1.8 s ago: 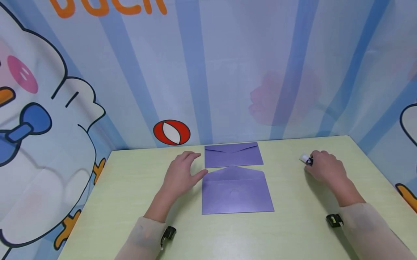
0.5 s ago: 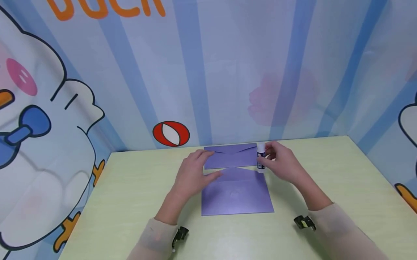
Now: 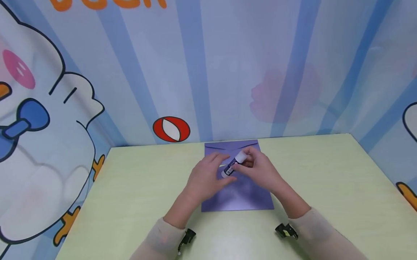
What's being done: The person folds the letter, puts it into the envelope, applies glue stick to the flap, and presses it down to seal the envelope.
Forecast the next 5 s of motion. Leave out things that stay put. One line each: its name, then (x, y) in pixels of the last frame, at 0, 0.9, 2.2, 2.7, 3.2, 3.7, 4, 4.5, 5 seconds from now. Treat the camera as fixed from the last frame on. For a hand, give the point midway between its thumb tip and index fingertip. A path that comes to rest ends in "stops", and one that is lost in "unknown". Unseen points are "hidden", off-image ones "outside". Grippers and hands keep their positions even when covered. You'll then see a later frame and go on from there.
dark blue and white glue stick: (232, 167) (225, 167) (214, 160) (214, 159) (215, 157) (213, 154) (216, 156) stops
translucent glue stick cap: (241, 157) (236, 164) (298, 153) (308, 161) stops
left hand: (230, 165) (226, 166) (218, 157) (217, 156) (215, 154) (212, 151) (214, 152) stops
right hand: (234, 160) (232, 160) (287, 151) (300, 157) (283, 148) (241, 154) (226, 161) stops

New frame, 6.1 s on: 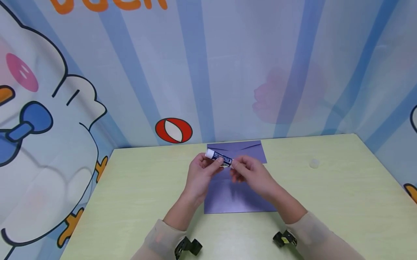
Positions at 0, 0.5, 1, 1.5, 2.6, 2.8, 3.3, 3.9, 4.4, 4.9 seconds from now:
dark blue and white glue stick: (220, 158) (221, 158) (221, 158) (230, 153) (250, 174) (249, 175) (246, 181) (230, 184) (235, 188) (246, 186)
left hand: (218, 155) (218, 155) (219, 155) (223, 155) (223, 188) stops
right hand: (229, 162) (228, 161) (229, 161) (235, 154) (247, 163) (245, 166) (240, 171) (224, 177) (230, 181) (240, 176)

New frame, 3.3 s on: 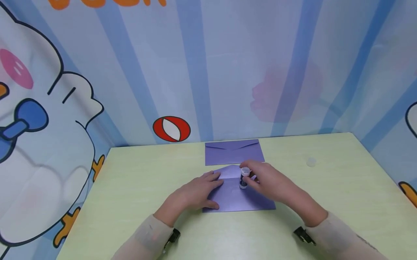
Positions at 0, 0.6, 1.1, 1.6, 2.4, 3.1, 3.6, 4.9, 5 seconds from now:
dark blue and white glue stick: (244, 179) (228, 183) (233, 186) (244, 184) (232, 176) (242, 146) (232, 150) (224, 151) (224, 151)
right hand: (238, 170) (222, 175) (228, 179) (238, 175) (229, 170) (247, 142) (237, 149) (231, 157) (231, 157)

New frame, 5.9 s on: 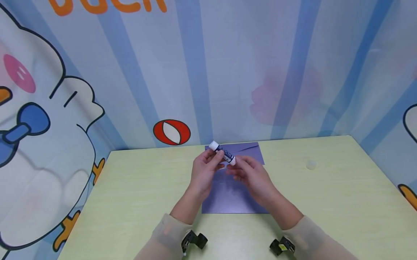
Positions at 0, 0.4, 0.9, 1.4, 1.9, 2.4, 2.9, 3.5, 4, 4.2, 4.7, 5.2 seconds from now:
dark blue and white glue stick: (223, 153) (224, 153) (224, 154) (225, 154) (224, 154) (220, 152) (214, 154) (210, 156) (209, 161) (208, 161) (210, 161) (214, 160)
translucent glue stick cap: (311, 165) (311, 165) (311, 165) (311, 165) (311, 165) (311, 165) hidden hidden (311, 164) (307, 162) (288, 153) (262, 151)
left hand: (222, 149) (223, 149) (223, 149) (222, 149) (222, 149) (218, 147) (213, 148) (211, 152) (212, 157) (211, 158) (214, 158) (218, 157)
right hand: (232, 157) (232, 158) (232, 157) (231, 160) (232, 158) (237, 154) (272, 146) (300, 157) (301, 161) (297, 158) (277, 153) (256, 151)

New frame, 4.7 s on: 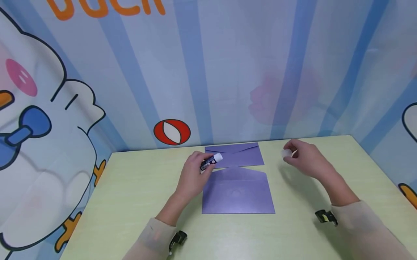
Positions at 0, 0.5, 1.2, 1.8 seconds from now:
dark blue and white glue stick: (210, 162) (215, 161) (219, 163) (222, 165)
translucent glue stick cap: (287, 153) (262, 152) (243, 156) (237, 161)
left hand: (214, 158) (218, 158) (222, 160) (224, 163)
right hand: (277, 153) (256, 151) (239, 155) (234, 160)

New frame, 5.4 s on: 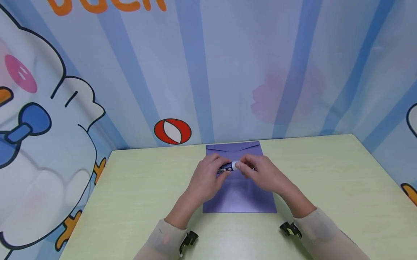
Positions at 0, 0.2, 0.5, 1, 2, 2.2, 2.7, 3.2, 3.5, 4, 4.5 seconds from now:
dark blue and white glue stick: (227, 168) (227, 168) (227, 168) (222, 163) (231, 166) (232, 166) (246, 160) (276, 153) (293, 152) (313, 156) (319, 159)
translucent glue stick cap: (236, 165) (236, 166) (236, 166) (226, 152) (221, 159) (221, 159) (236, 153) (266, 146) (284, 145) (304, 150) (310, 154)
left hand: (228, 165) (229, 166) (229, 166) (224, 157) (225, 162) (224, 160) (216, 153) (209, 155) (206, 159) (203, 165) unknown
right hand: (236, 166) (237, 166) (237, 165) (231, 163) (227, 167) (228, 167) (240, 160) (267, 155) (283, 154) (303, 156) (311, 160)

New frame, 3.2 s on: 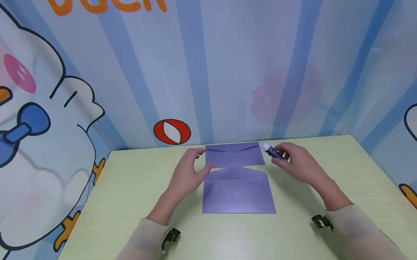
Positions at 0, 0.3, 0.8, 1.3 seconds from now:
dark blue and white glue stick: (275, 154) (292, 153) (312, 156) (318, 160)
translucent glue stick cap: (265, 147) (283, 145) (303, 150) (309, 155)
left hand: (208, 155) (206, 160) (203, 165) unknown
right hand: (266, 155) (282, 154) (302, 157) (310, 160)

